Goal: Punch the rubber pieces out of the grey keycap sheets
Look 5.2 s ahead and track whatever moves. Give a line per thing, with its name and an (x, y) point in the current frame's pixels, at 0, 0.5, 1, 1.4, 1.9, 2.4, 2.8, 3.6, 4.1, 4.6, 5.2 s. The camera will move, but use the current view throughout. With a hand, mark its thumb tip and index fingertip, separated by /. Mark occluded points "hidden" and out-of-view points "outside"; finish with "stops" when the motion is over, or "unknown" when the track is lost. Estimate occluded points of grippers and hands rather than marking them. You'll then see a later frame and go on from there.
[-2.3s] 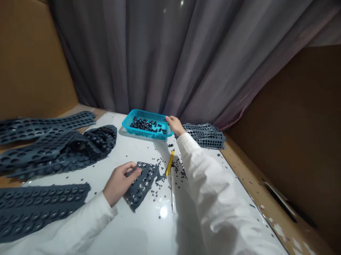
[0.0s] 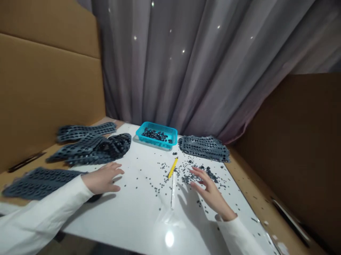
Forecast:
grey rubber keycap sheet: (47, 183) (39, 187) (122, 192) (139, 197) (145, 187) (145, 183) (148, 170) (149, 167) (149, 168) (149, 168) (150, 172)
white pen-shaped tool: (173, 188) (173, 188) (173, 188) (173, 188) (177, 176) (178, 175) stops
left hand: (116, 187)/(123, 173) (98, 191)/(97, 184) (133, 165)/(126, 166) (156, 148)/(152, 152) (154, 158)/(152, 155) (156, 154)/(156, 152) (153, 141)/(157, 144) (151, 181)/(149, 183) (153, 188)/(158, 175) (151, 181)/(149, 186) (149, 183)/(146, 187)
right hand: (192, 181)/(188, 172) (163, 219)/(158, 207) (126, 223)/(137, 187) (155, 199)/(153, 193) (183, 188)/(181, 183) (162, 161)/(161, 155) (152, 178)/(150, 176) (160, 176)/(162, 174) (156, 183)/(157, 180) (153, 178)/(152, 180) (170, 163)/(168, 166)

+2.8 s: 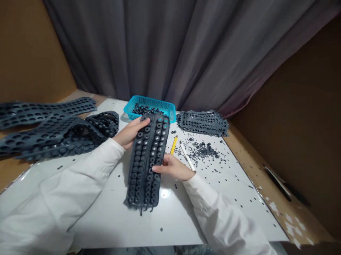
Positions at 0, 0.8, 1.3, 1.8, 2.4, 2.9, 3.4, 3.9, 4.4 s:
left hand: (149, 119)/(154, 122) (152, 169)/(149, 170) (155, 177)/(159, 160) (152, 167)/(150, 173) (149, 171)/(146, 175) (149, 166)/(151, 166) (149, 171)/(151, 169) (149, 165)/(150, 177) (149, 167)/(149, 177)
right hand: (153, 166)/(150, 163) (163, 163)/(165, 159) (158, 170)/(159, 167) (154, 165)/(153, 167) (173, 144)/(171, 148) (173, 156)/(173, 155) (152, 168)/(154, 163) (154, 163)/(154, 168) (160, 150)/(161, 157)

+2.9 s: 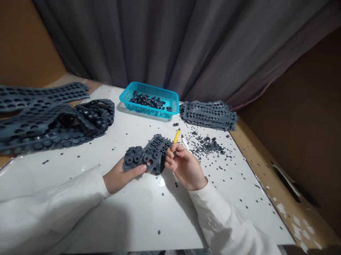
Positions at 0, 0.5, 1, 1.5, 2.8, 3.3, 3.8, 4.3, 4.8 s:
grey rubber keycap sheet: (150, 155) (148, 155) (146, 154) (144, 156) (145, 158) (146, 160) (144, 160) stops
left hand: (146, 164)/(149, 163) (146, 170)/(149, 166) (146, 163)/(147, 176) (147, 165)/(147, 176) (143, 172)/(146, 181) (146, 171)/(141, 186) (147, 176)/(140, 194) (147, 177)/(139, 190) (145, 176)/(137, 200)
right hand: (175, 153)/(175, 152) (150, 167)/(153, 161) (151, 162)/(152, 166) (160, 147)/(160, 153) (156, 160)/(163, 173) (180, 140)/(172, 148) (164, 158)/(161, 156) (147, 171)/(158, 179) (165, 152)/(166, 167)

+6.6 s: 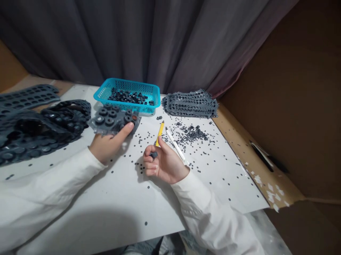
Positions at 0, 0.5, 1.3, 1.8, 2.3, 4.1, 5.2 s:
grey rubber keycap sheet: (116, 122) (116, 149) (105, 150) (108, 153) hidden (114, 151) (113, 145)
left hand: (131, 127)/(131, 121) (123, 167)/(130, 162) (121, 161)/(120, 175) (116, 163)/(113, 180) unknown
right hand: (158, 136)/(151, 153) (141, 148)/(143, 149) (119, 156)/(128, 160) (140, 126)/(144, 134) (139, 135)/(138, 135) (139, 120)/(143, 126) unknown

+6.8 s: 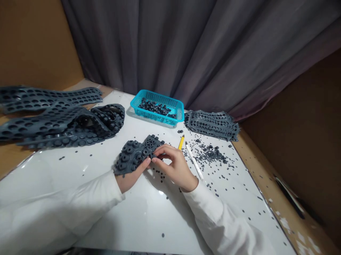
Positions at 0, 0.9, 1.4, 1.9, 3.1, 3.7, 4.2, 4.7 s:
grey rubber keycap sheet: (138, 154) (137, 159) (134, 163) (138, 158) (135, 153) (132, 150) (134, 152) (129, 148)
left hand: (149, 158)/(151, 164) (149, 163)/(147, 175) (149, 165)/(152, 166) (144, 160)/(146, 165) (141, 153)/(145, 159) (145, 153)/(148, 151) (147, 153)/(148, 159) (141, 151)/(144, 152)
right hand: (155, 158)/(154, 158) (159, 153)/(165, 163) (171, 141)/(164, 145) (150, 167)/(157, 169) (177, 136)/(176, 142) (154, 153)/(157, 146) (150, 158)/(149, 161) (178, 134)/(178, 139)

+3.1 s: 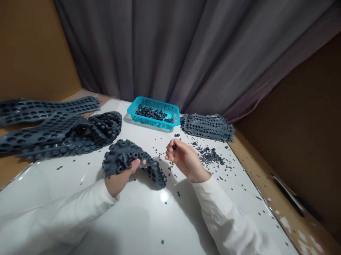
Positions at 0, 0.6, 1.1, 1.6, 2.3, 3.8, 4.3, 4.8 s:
grey rubber keycap sheet: (132, 159) (129, 156) (131, 158) (127, 154) (128, 155) (126, 162) (121, 163) (108, 167)
left hand: (138, 158)/(142, 164) (142, 158)/(145, 157) (144, 159)/(145, 165) (138, 156)/(141, 157) unknown
right hand: (172, 140)/(170, 146) (150, 157)/(153, 151) (146, 163)/(146, 166) (172, 138)/(173, 142) (152, 154)/(153, 155) (149, 153)/(152, 158) (149, 154)/(150, 160) (172, 135)/(172, 141)

